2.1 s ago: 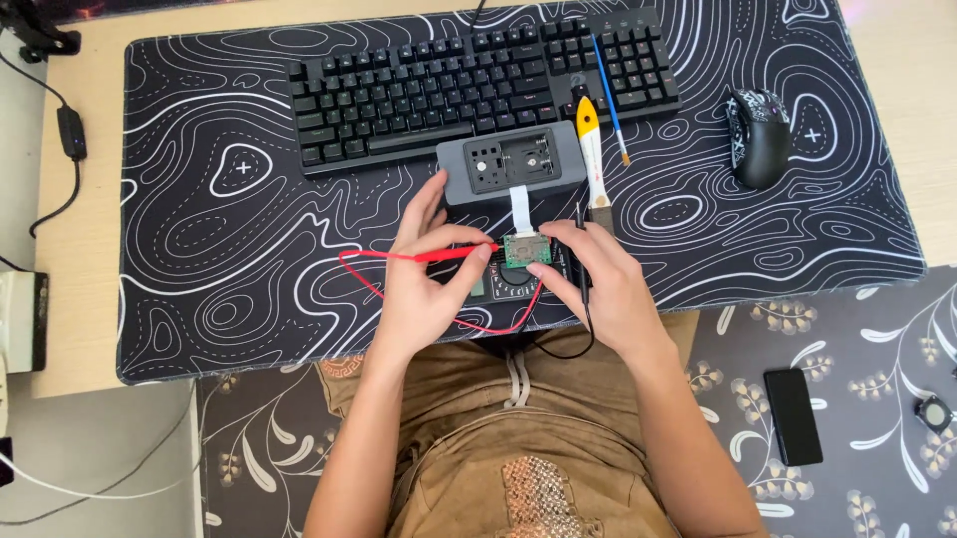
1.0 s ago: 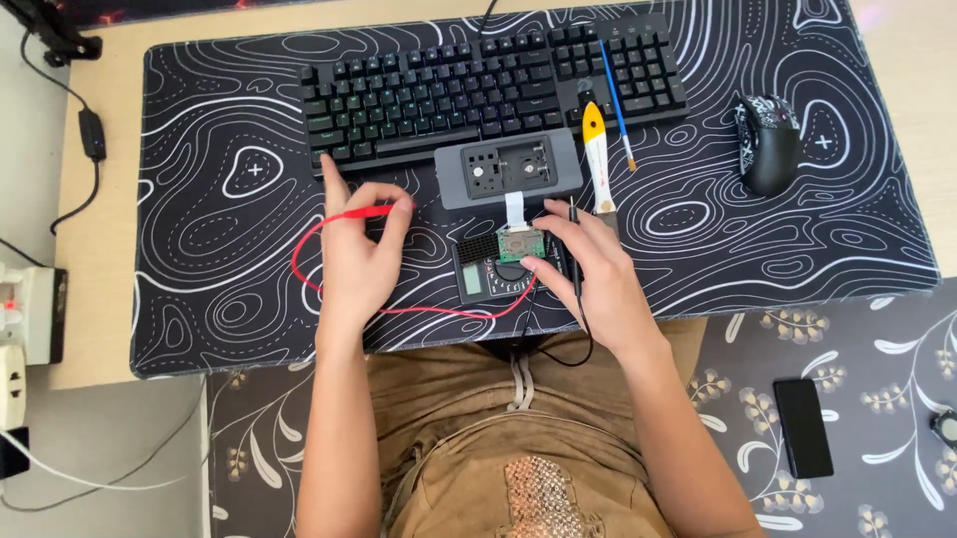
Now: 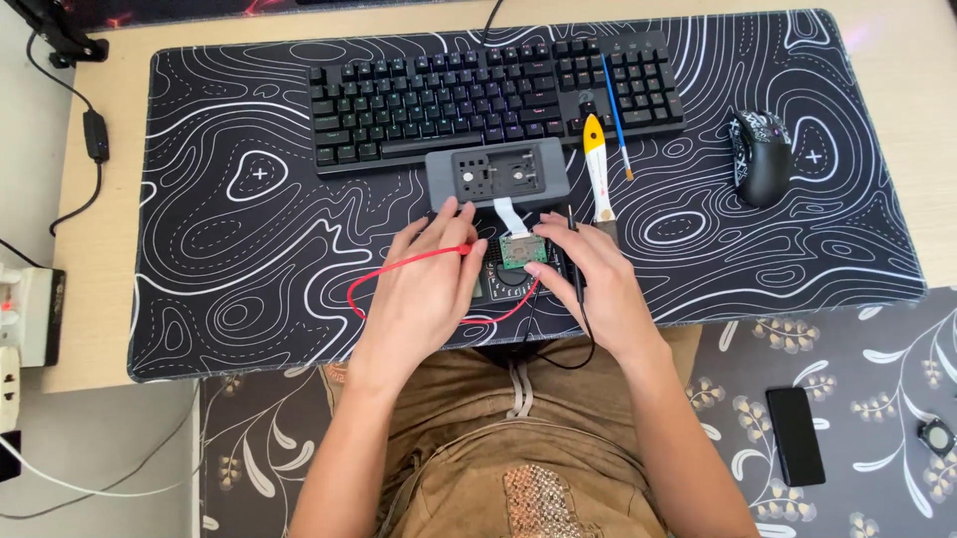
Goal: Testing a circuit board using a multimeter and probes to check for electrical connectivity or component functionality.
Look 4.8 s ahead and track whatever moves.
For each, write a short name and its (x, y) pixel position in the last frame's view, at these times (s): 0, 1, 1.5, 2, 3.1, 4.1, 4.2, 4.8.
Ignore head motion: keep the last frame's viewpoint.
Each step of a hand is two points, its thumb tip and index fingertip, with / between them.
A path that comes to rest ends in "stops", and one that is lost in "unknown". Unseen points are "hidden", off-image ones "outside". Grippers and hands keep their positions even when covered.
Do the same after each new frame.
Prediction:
red multimeter probe: (467, 250) (464, 263) (463, 260) (463, 269) stops
black multimeter probe: (574, 257) (572, 259) (572, 262) (573, 266) (578, 256) (593, 250) (589, 254) (569, 270)
left hand: (486, 243)/(478, 242) (503, 265)/(501, 253) (496, 260)/(501, 255) (499, 270)/(501, 259) stops
right hand: (531, 264)/(533, 227) (531, 265)/(529, 226) (534, 266)/(530, 228) (533, 267)/(530, 230) (541, 264)/(540, 224) (559, 245)/(547, 239) (555, 247)/(546, 237) (542, 262)/(530, 247)

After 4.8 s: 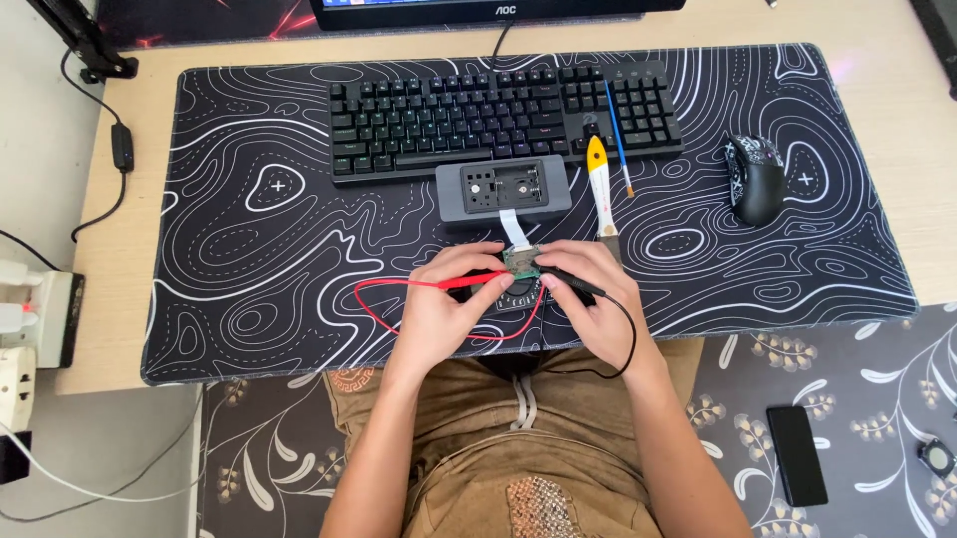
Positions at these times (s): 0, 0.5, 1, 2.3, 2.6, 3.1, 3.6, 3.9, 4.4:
black multimeter probe: (573, 281) (575, 278) (574, 277) (593, 265) (592, 266) (602, 257) (583, 267) stops
right hand: (547, 274)/(535, 258) (548, 272)/(536, 257) (547, 272)/(537, 257) (557, 258)/(557, 261) (559, 260)/(557, 261) (571, 245)/(569, 244) (554, 257)/(551, 252) (548, 260)/(540, 249) (551, 263)/(539, 255)

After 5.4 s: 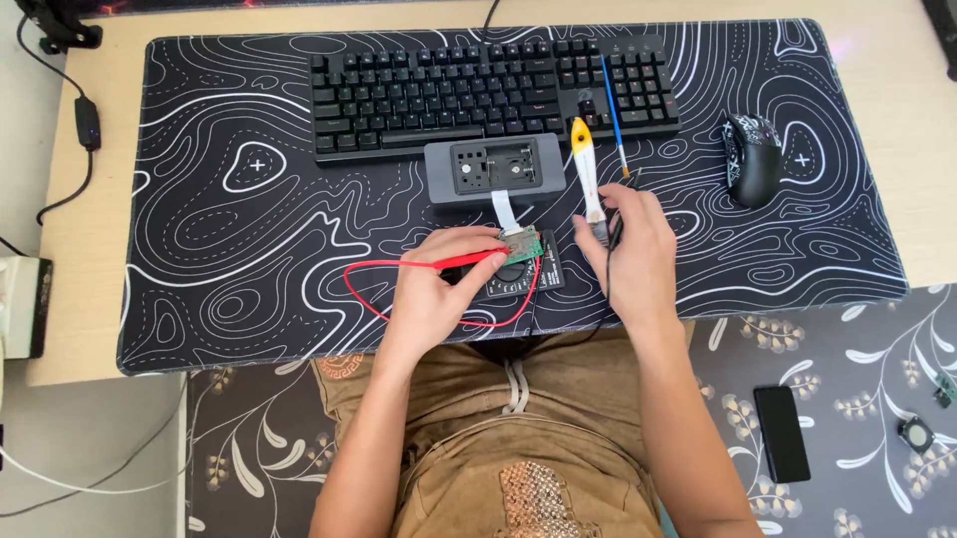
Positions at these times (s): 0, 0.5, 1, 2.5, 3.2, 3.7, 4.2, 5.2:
black multimeter probe: (616, 227) (621, 216) (608, 214) (628, 213) (599, 249) (610, 239) (752, 170) (737, 171)
right hand: (586, 216)/(604, 193) (594, 198)/(608, 205) (587, 195)/(597, 206) (598, 193)/(611, 190) (567, 240)/(553, 233) (592, 219)/(577, 204) (723, 182)/(763, 130) (718, 172)/(748, 121)

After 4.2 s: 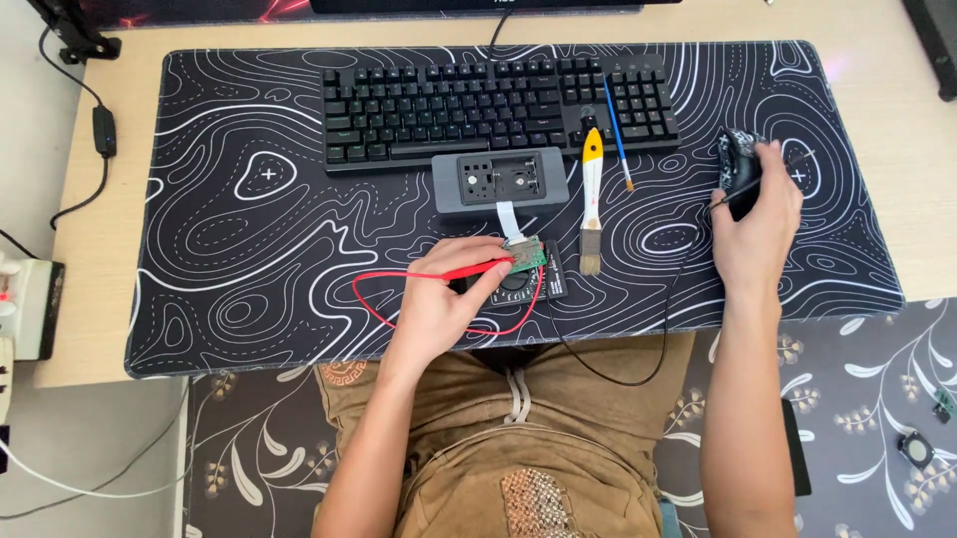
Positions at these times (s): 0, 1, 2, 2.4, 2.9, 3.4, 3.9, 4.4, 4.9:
red multimeter probe: (474, 269) (472, 271) (472, 272) (474, 276) (460, 331) (491, 293) (490, 274) (491, 272) (472, 257)
black multimeter probe: (748, 185) (733, 186) (695, 217) (715, 207) (740, 195) (762, 183) (762, 183) (762, 183) (782, 197)
small green circuit board: (526, 254) (524, 255) (523, 255) (530, 258) (490, 321) (516, 283) (525, 261) (527, 257) (529, 235)
black patterned computer mouse: (743, 173) (730, 177) (685, 209) stops
left hand: (506, 268)/(511, 260) (502, 268)/(509, 260) (504, 267)/(509, 257) (507, 272)/(515, 262) (458, 324)/(468, 308) (501, 295)/(505, 286) (507, 272)/(512, 265) (505, 266)/(512, 260) (511, 246)/(511, 241)
right hand: (719, 197)/(758, 146) (715, 187)/(744, 139) (667, 220)/(701, 183) (809, 159)/(795, 129) unknown

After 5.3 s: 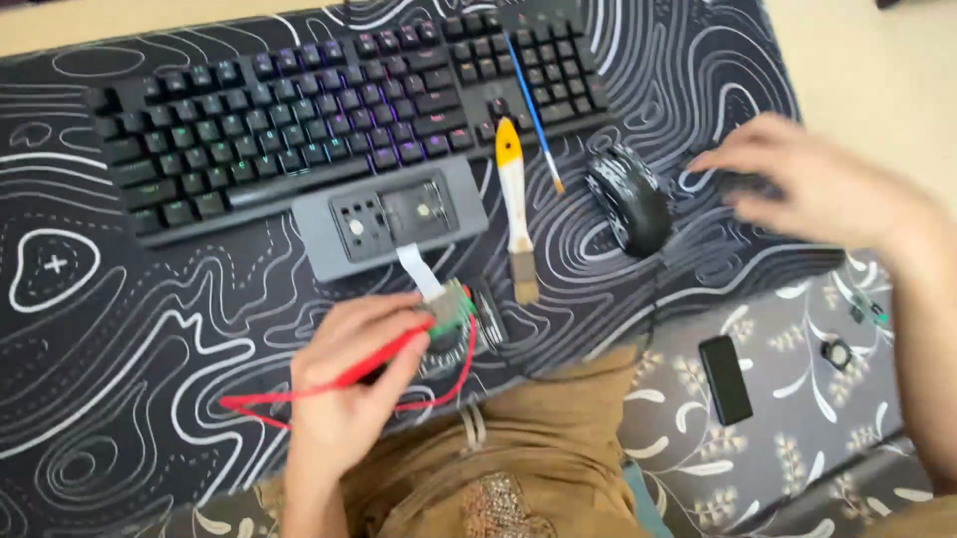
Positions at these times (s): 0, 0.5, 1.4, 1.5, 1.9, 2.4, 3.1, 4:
black multimeter probe: (743, 182) (675, 212) (524, 280) (524, 279) (489, 290) (488, 296) (510, 305) (516, 300)
right hand: (736, 197)/(693, 158) (729, 188)/(736, 179) (486, 286)/(475, 283) (487, 285)/(475, 280) (457, 335)/(448, 285) (449, 325)/(446, 284) (483, 304)/(464, 301) (475, 312)/(468, 300)

